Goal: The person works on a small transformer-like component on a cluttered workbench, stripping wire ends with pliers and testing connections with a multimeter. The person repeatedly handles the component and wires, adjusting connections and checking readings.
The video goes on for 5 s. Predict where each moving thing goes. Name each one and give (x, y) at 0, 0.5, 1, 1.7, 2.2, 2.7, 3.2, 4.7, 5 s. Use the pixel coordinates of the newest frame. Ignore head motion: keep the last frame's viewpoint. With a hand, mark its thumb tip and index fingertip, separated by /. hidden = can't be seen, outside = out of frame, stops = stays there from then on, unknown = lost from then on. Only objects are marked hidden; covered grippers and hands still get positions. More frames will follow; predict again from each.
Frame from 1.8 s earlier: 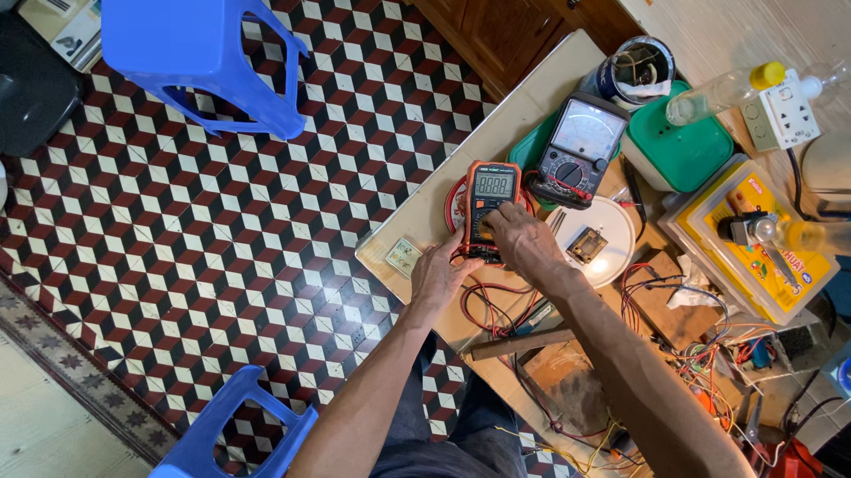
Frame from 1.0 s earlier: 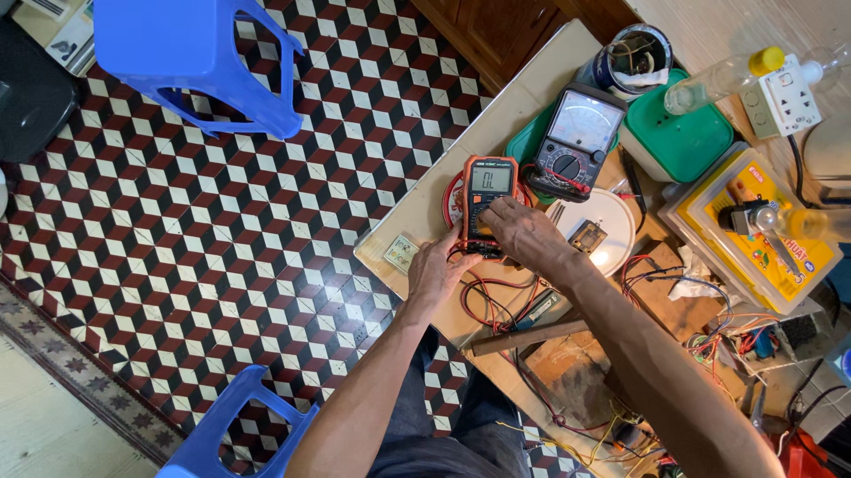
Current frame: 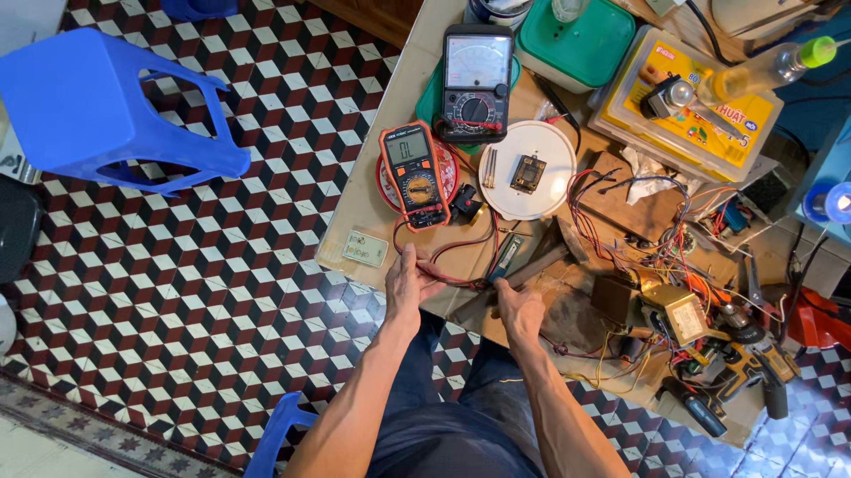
orange digital multimeter: (415, 177) (415, 177) (415, 177) (403, 175) (421, 198) stops
red test probe with lead: (459, 272) (452, 309) (503, 332) (484, 341) (575, 388) (600, 416) (631, 444) (730, 458) (725, 453)
black test probe with lead: (452, 279) (449, 308) (500, 329) (481, 337) (488, 371) (591, 419) (625, 434) (709, 439) (707, 434)
small yellow transformer with wires: (677, 316) (677, 316) (677, 316) (677, 316) (677, 316) (677, 316) (677, 316) (634, 291) (660, 311)
hammer with dark handle: (519, 276) (572, 305) stops
left hand: (408, 246)/(427, 256) (405, 244)/(422, 252) (384, 218)/(363, 225) (410, 205)/(389, 175) (562, 382)/(541, 377) (584, 422)/(581, 421) outside (631, 320)/(617, 322) (639, 338)/(645, 347)
right hand: (500, 279)/(501, 299) (469, 341)/(482, 322) (522, 367)/(526, 366) (493, 367)/(493, 358) (494, 386)/(499, 384) (620, 425)/(586, 423) (661, 369)/(652, 370) (702, 439)/(686, 417) (701, 431)/(686, 411)

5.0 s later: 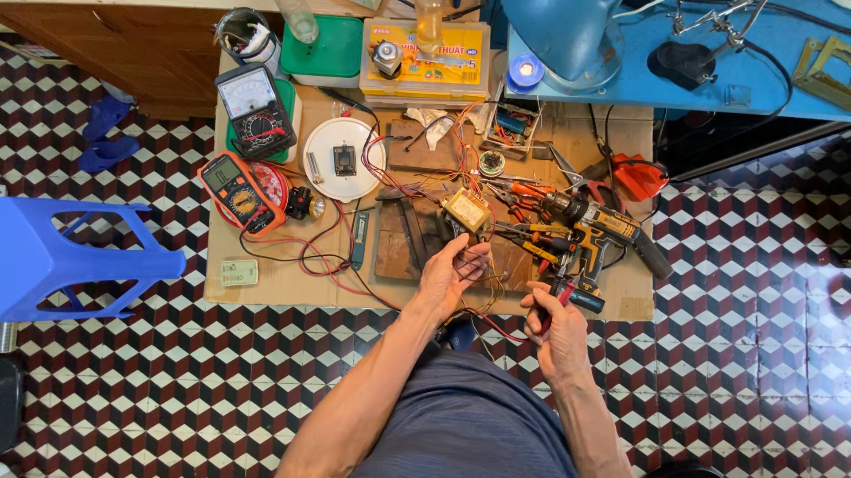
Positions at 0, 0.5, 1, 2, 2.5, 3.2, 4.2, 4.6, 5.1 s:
red test probe with lead: (561, 297) (552, 303) (554, 328) (576, 316) (561, 312) (545, 313) (543, 324) (529, 321) (538, 316)
black test probe with lead: (553, 292) (543, 299) (545, 326) (566, 307) (552, 305) (534, 312) (534, 317) (519, 314) (532, 309)
left hand: (463, 238)/(481, 246) (463, 257)/(474, 252) (459, 258)/(476, 256) (493, 274)/(499, 271) (490, 278)/(496, 276) (471, 272)/(477, 268) (468, 279)/(485, 272) (486, 285)/(511, 281) (462, 284)/(476, 270)
right hand: (541, 290)/(535, 283) (532, 298)/(524, 293) (553, 308)/(528, 313) (544, 298)/(544, 293) (526, 298)/(529, 299) (535, 297)/(519, 291) (508, 315)/(504, 309) (497, 311)/(495, 305) (515, 308)/(507, 299)

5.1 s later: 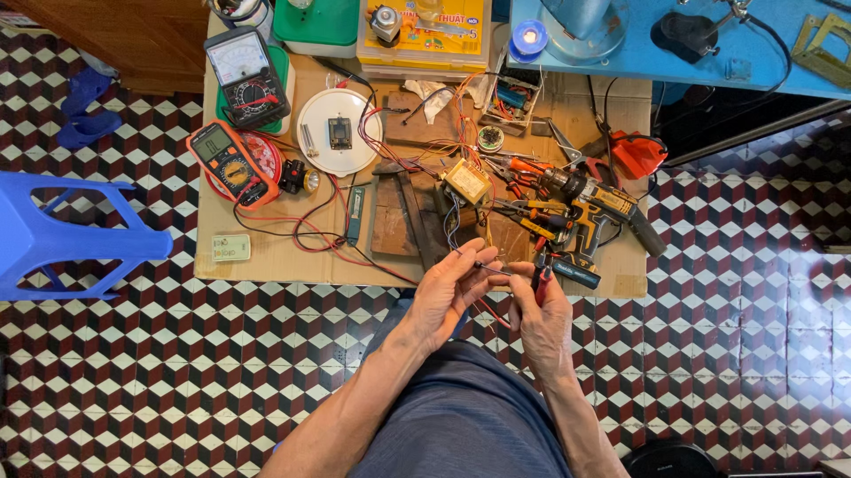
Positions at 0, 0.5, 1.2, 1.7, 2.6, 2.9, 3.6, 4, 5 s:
red test probe with lead: (541, 285) (544, 280) (489, 265) (477, 260) (509, 282) (510, 278) (517, 290) (511, 296) (476, 255)
black test probe with lead: (536, 279) (536, 273) (473, 263) (460, 254) (436, 243) (433, 244) (436, 245) (440, 251) (437, 265)
left hand: (465, 254)/(478, 242) (425, 238)/(415, 227) (438, 239)/(448, 229) (434, 241)/(445, 234) (405, 219)/(414, 218) (404, 220)/(413, 219) (408, 222)/(417, 219) (409, 226)/(419, 224) (407, 238)/(418, 236)
right hand: (518, 278)/(510, 270) (513, 268)/(502, 271) (472, 268)/(465, 262) (458, 259)/(454, 272) (513, 261)/(497, 254) (514, 261)/(496, 249) (522, 270)/(509, 251) (516, 271)/(502, 256) (465, 238)/(456, 229)

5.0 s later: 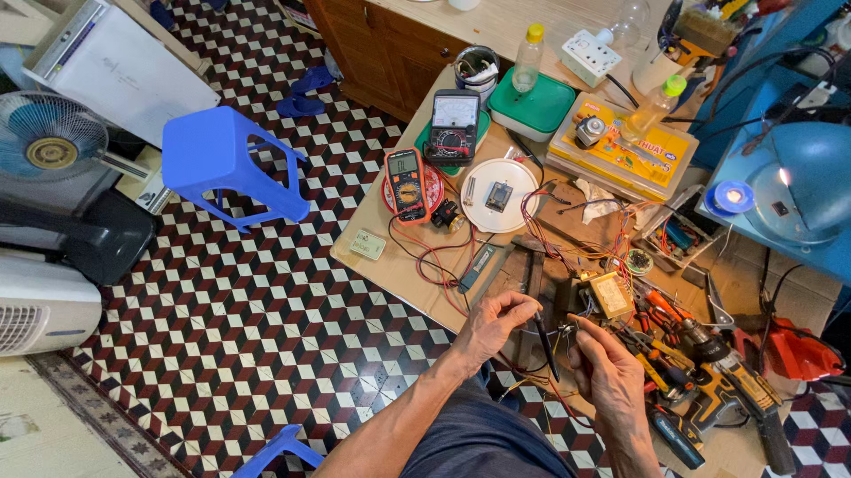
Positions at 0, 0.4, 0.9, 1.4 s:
red test probe with lead: (585, 356) (570, 330) (571, 315) (578, 310)
black test probe with lead: (545, 345) (538, 336) (548, 329) (557, 318)
left hand: (531, 307)/(538, 310) (525, 300)/(531, 303) (540, 286)/(547, 290) (547, 272)/(555, 277)
right hand: (584, 336)/(575, 321) (567, 310)/(558, 296) (566, 289)/(557, 280) (577, 283)/(568, 274)

